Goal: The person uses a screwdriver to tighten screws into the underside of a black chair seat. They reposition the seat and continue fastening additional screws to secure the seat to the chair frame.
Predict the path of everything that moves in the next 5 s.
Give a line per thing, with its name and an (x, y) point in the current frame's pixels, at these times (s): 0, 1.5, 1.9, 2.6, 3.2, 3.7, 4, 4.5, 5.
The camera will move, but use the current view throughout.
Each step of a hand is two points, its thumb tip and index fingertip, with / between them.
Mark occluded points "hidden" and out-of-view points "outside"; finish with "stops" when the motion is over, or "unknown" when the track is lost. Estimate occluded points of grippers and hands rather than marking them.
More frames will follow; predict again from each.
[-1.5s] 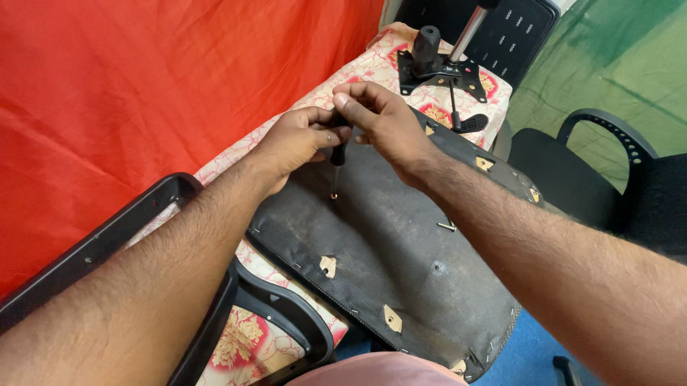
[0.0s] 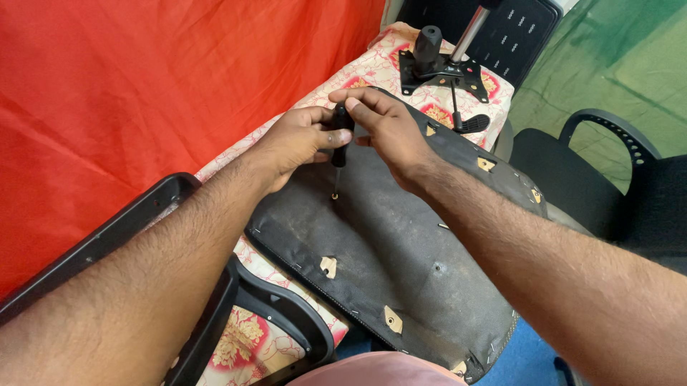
right hand: (350, 100)/(335, 100) (358, 97)/(342, 102) (345, 107)/(348, 105) (345, 106)/(351, 106) (346, 102)/(345, 103) (352, 101)/(340, 101) (343, 102)/(348, 96) (357, 95)/(341, 101) (347, 108)/(346, 104)

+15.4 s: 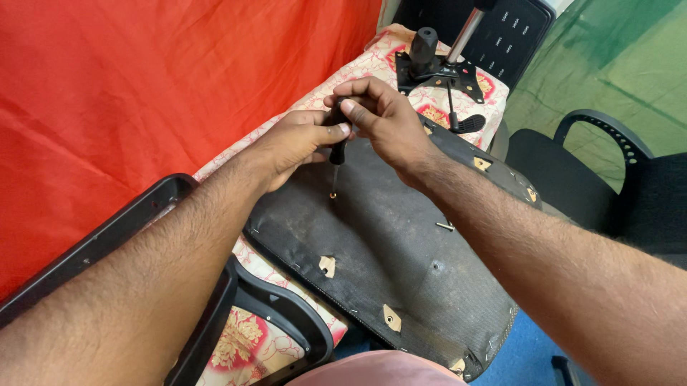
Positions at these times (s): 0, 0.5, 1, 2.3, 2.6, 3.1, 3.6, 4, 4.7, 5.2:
left hand: (347, 126)/(355, 130) (346, 142)/(340, 132) (340, 140)/(337, 131) (347, 141)/(351, 133) (343, 142)/(341, 132) (346, 142)/(347, 132) (340, 147)/(332, 134) (336, 136)/(339, 131) (337, 144)/(339, 136) (347, 150)/(343, 137)
right hand: (347, 101)/(337, 93) (340, 103)/(331, 99) (340, 101)/(331, 100) (338, 105)/(334, 94) (344, 100)/(332, 97) (336, 110)/(334, 96) (332, 109)/(325, 100) (334, 107)/(325, 96) (338, 108)/(330, 94) (329, 119)/(322, 102)

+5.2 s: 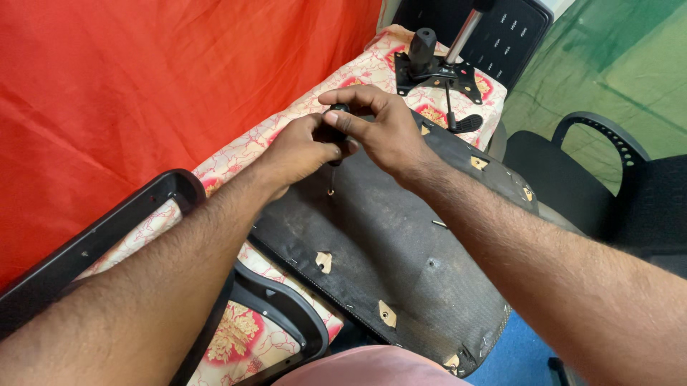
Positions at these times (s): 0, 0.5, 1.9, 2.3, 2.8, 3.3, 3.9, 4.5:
black-handled screwdriver: (335, 149) (333, 145) (361, 146) (423, 180) (436, 190) (500, 196) (533, 206) (502, 174)
metal screw: (331, 192) (329, 192) (333, 190) (331, 192) (344, 187) (405, 215) (367, 200) (367, 200)
left hand: (351, 148)/(348, 135) (341, 147)/(339, 137) (333, 185)/(326, 169) (338, 200)/(333, 184) (352, 171)/(352, 176) (435, 216)/(421, 197) (472, 241)/(454, 220) (453, 227)/(438, 207)
right hand: (335, 117)/(328, 100) (344, 111)/(332, 97) (376, 120)/(370, 90) (452, 156)/(458, 136) (468, 168)/(476, 155) (543, 160)/(533, 168) (581, 169)/(569, 178) (553, 148)/(544, 162)

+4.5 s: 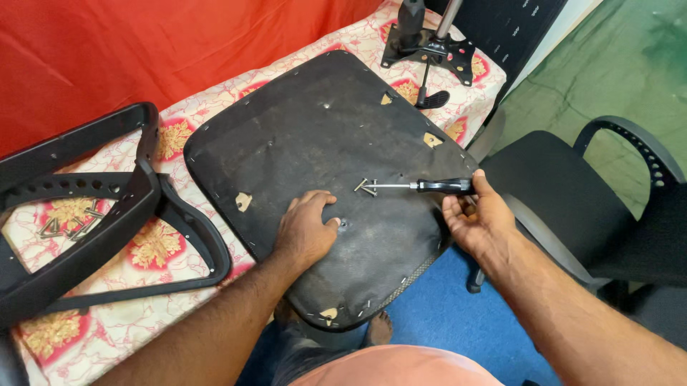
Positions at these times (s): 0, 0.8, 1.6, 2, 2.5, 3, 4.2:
black-handled screwdriver: (424, 187) (440, 82) (436, 22) (431, 5) (428, 5) (423, 3) (421, 5)
metal screw: (326, 106) (326, 106) (326, 106) (326, 106) (326, 106) (326, 106) (373, 70)
left hand: (337, 222)/(332, 199) (421, 108)/(408, 86) (449, 26)/(432, 17) (442, 7)/(423, 5) outside outside outside
right hand: (481, 172)/(469, 185) (464, 47)/(453, 46) (449, 6)/outside outside outside outside outside

